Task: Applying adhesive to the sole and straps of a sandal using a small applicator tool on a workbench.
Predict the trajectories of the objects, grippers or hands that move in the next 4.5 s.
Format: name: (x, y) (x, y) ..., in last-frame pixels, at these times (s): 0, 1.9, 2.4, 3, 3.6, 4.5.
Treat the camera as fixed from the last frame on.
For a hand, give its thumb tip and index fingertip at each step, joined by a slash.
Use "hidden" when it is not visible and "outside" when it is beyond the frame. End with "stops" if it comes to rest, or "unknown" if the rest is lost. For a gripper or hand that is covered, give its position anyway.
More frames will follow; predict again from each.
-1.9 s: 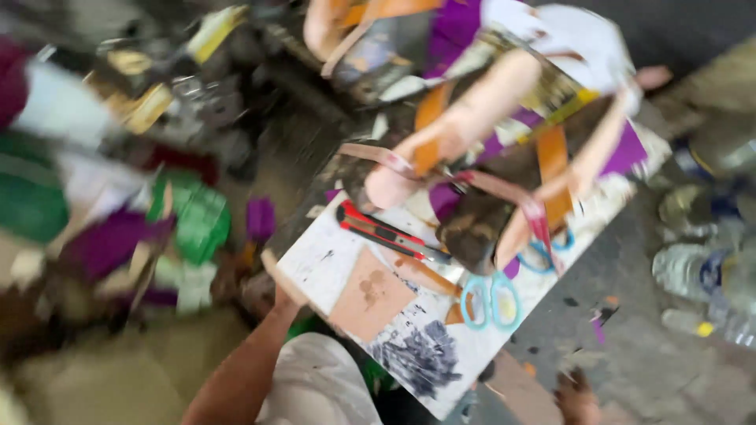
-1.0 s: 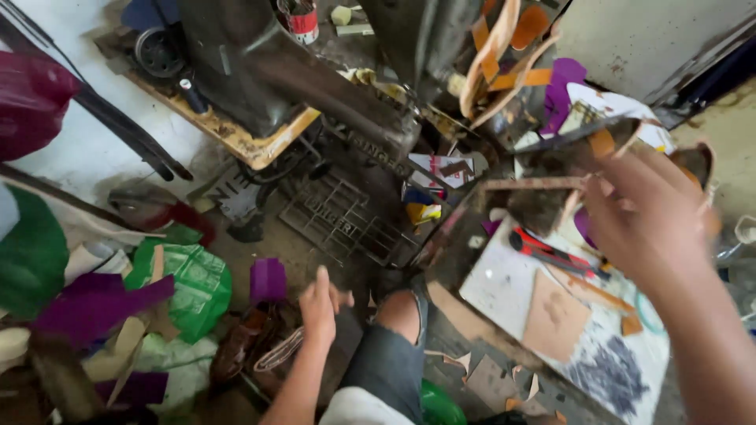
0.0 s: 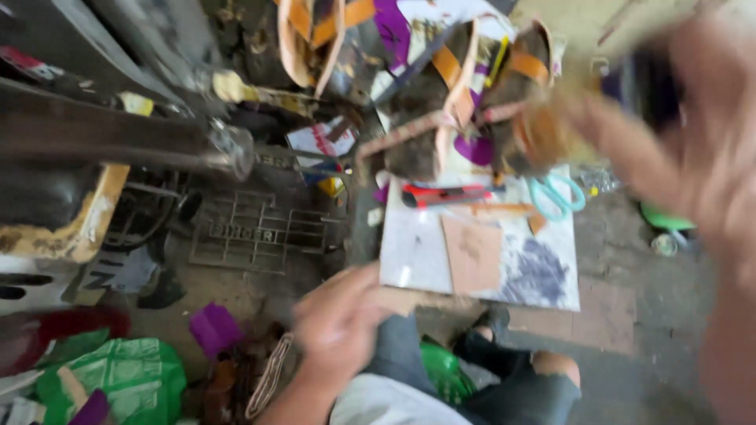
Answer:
glass jar of yellow glue: (555, 130) (560, 247) (556, 253) stops
pink measuring tape: (455, 118) (455, 118) (455, 118) (481, 119) (426, 209) (426, 209)
tan sandal with orange straps on a dark shoe last: (522, 77) (522, 77) (522, 77) (522, 77) (522, 77) (574, 69)
left hand: (387, 300)/(382, 267) (580, 282)/(560, 211) (418, 180)/(424, 165) (379, 145)/(380, 137) (386, 165)/(393, 154) (590, 163)/(553, 85)
right hand: (560, 105)/(620, 72) (738, 329)/(741, 283) (572, 258)/(580, 211) (582, 144)/(578, 135) (613, 207)/(597, 175) (735, 252)/(730, 223)

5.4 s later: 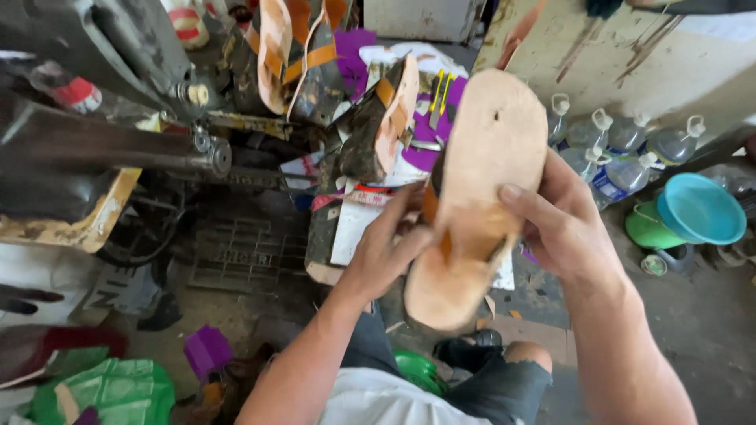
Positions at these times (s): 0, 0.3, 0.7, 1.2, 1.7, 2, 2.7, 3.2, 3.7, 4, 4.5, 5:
tan sandal with orange straps on a dark shoe last: (475, 201) (428, 232) (401, 255) (413, 256) (417, 259) (427, 260) stops
left hand: (419, 224)/(423, 179) (387, 225)/(414, 177) (381, 227)/(410, 215) (365, 236)/(396, 203) (380, 235)/(400, 203) (383, 231)/(406, 198) (392, 220)/(415, 194) stops
right hand: (504, 192)/(495, 150) (445, 203)/(434, 176) (507, 241)/(473, 217) (506, 259)/(508, 240) (527, 249)/(504, 228) (531, 260)/(511, 249) (493, 209)/(452, 172) (470, 204)/(440, 176) (491, 213)/(461, 184) (502, 205)/(457, 185) (486, 192)/(443, 173) (495, 187)/(441, 175)

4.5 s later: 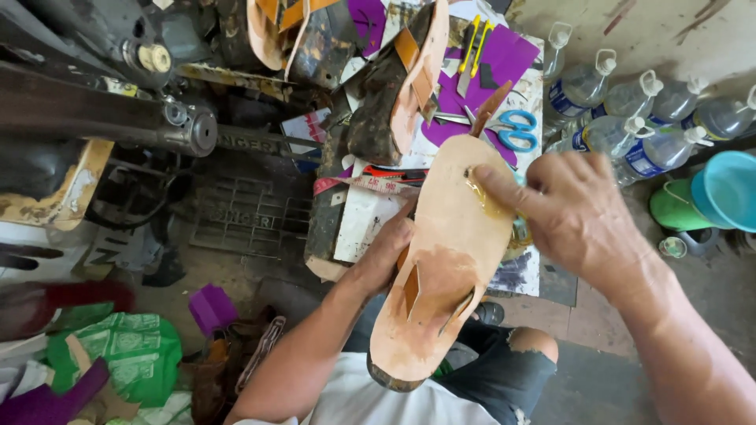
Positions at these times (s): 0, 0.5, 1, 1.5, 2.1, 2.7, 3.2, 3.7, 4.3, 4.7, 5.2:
tan sandal with orange straps on a dark shoe last: (446, 260) (447, 257) (445, 255) (445, 256) (437, 257) (437, 253) (435, 252) (439, 252) (430, 249) (434, 249) (439, 243)
left hand: (416, 221)/(441, 190) (415, 220)/(440, 187) (415, 219)/(439, 187) (414, 219)/(441, 188) (410, 212)/(437, 202) (407, 212)/(439, 204) (400, 209)/(438, 212) (410, 213)/(438, 203) (391, 205)/(453, 200) (386, 212)/(443, 186) (400, 212)/(430, 183)
right hand: (531, 192)/(482, 167) (546, 188)/(480, 171) (565, 194)/(485, 184) (552, 222)/(487, 207) (532, 189)/(484, 162) (526, 203)/(473, 169) (553, 218)/(493, 203) (552, 220)/(472, 200) (536, 220)/(480, 195) (532, 236)/(481, 198) (533, 260)/(518, 228)

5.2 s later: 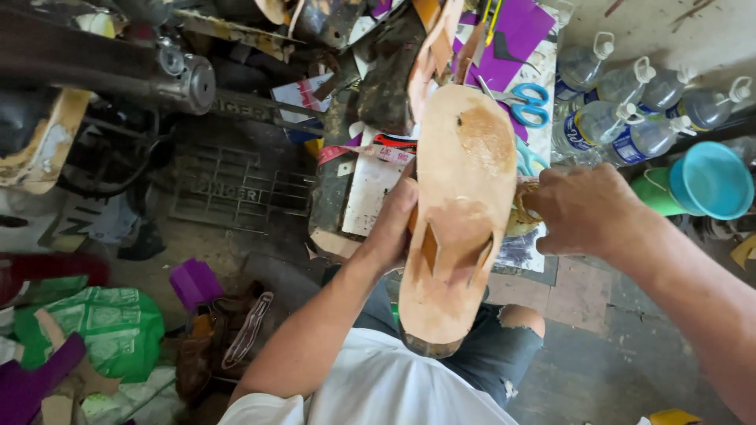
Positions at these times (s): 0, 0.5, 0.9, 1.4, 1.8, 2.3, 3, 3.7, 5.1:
tan sandal with orange straps on a dark shoe last: (458, 218) (460, 219) (464, 223) (466, 219) (466, 218) (467, 219) (469, 212) (475, 216) (477, 207)
left hand: (422, 185)/(448, 157) (415, 183)/(435, 145) (425, 192)/(436, 142) (428, 188)/(433, 143) (430, 190)/(434, 144) (445, 203)/(441, 143) (471, 248)/(415, 141) (468, 245)/(415, 141) (457, 231)/(418, 133)
right hand: (545, 239)/(529, 207) (582, 239)/(566, 214) (633, 252)/(616, 221) (542, 242)/(507, 229) (551, 242)/(516, 233) (551, 259)/(527, 235) (535, 313)/(522, 274) (577, 264)/(562, 197) (530, 308)/(514, 235)

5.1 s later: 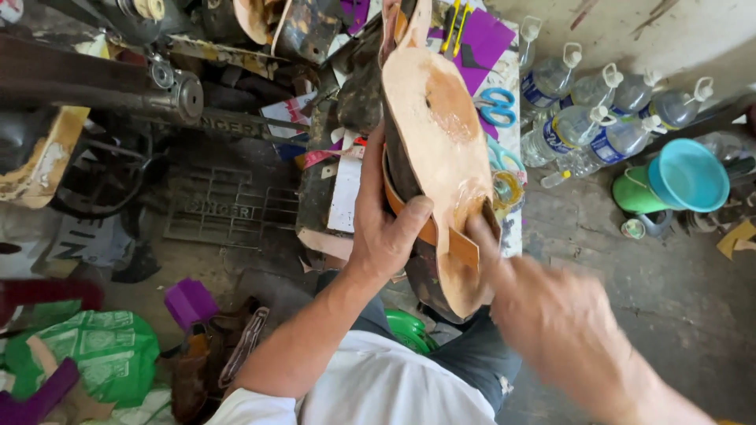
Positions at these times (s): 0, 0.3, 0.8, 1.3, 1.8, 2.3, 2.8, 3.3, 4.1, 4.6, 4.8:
tan sandal with orange straps on a dark shoe last: (442, 183) (443, 184) (450, 180) (420, 183) (413, 184) (405, 185) (409, 185) (409, 186) (413, 190) stops
left hand: (423, 202)/(388, 122) (421, 198)/(388, 124) (441, 194)/(396, 120) (410, 174)/(384, 121) (399, 171)/(380, 126) (393, 169)/(378, 126) (397, 167)/(378, 124) (394, 168)/(377, 126) (391, 167)/(382, 126) (393, 166)/(380, 125) (399, 167)/(383, 125)
right hand: (504, 281)/(482, 212) (507, 277)/(474, 216) (507, 289)/(489, 203) (519, 229)/(503, 194) (541, 221)/(534, 203) (502, 245)/(467, 230) (490, 217)/(466, 208) (478, 225)/(465, 220) (502, 205)/(464, 223) (501, 211)/(461, 222) (476, 194)/(455, 197)

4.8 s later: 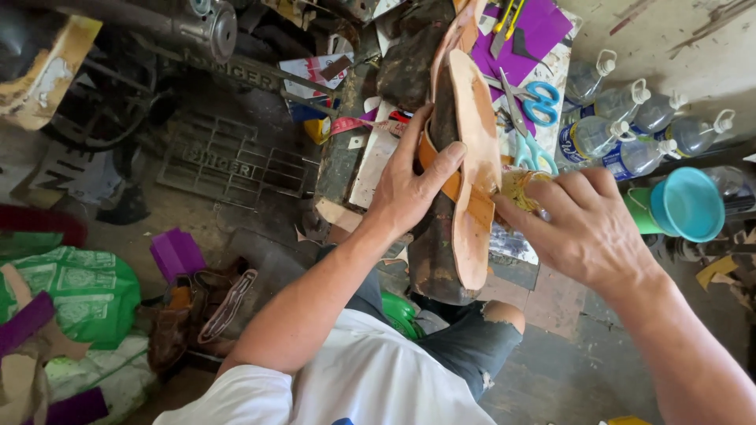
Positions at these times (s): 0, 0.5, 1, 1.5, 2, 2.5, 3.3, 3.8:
left hand: (454, 149)/(433, 101) (449, 152)/(427, 101) (445, 161)/(419, 104) (439, 152)/(411, 103) (430, 149)/(402, 103) (424, 146)/(398, 107) stops
right hand: (521, 192)/(501, 192) (540, 258)/(509, 220) (517, 273)/(494, 196) (555, 243)/(539, 193) (582, 222)/(569, 194) (516, 297)/(502, 218) (518, 268)/(511, 205) (502, 277)/(499, 204)

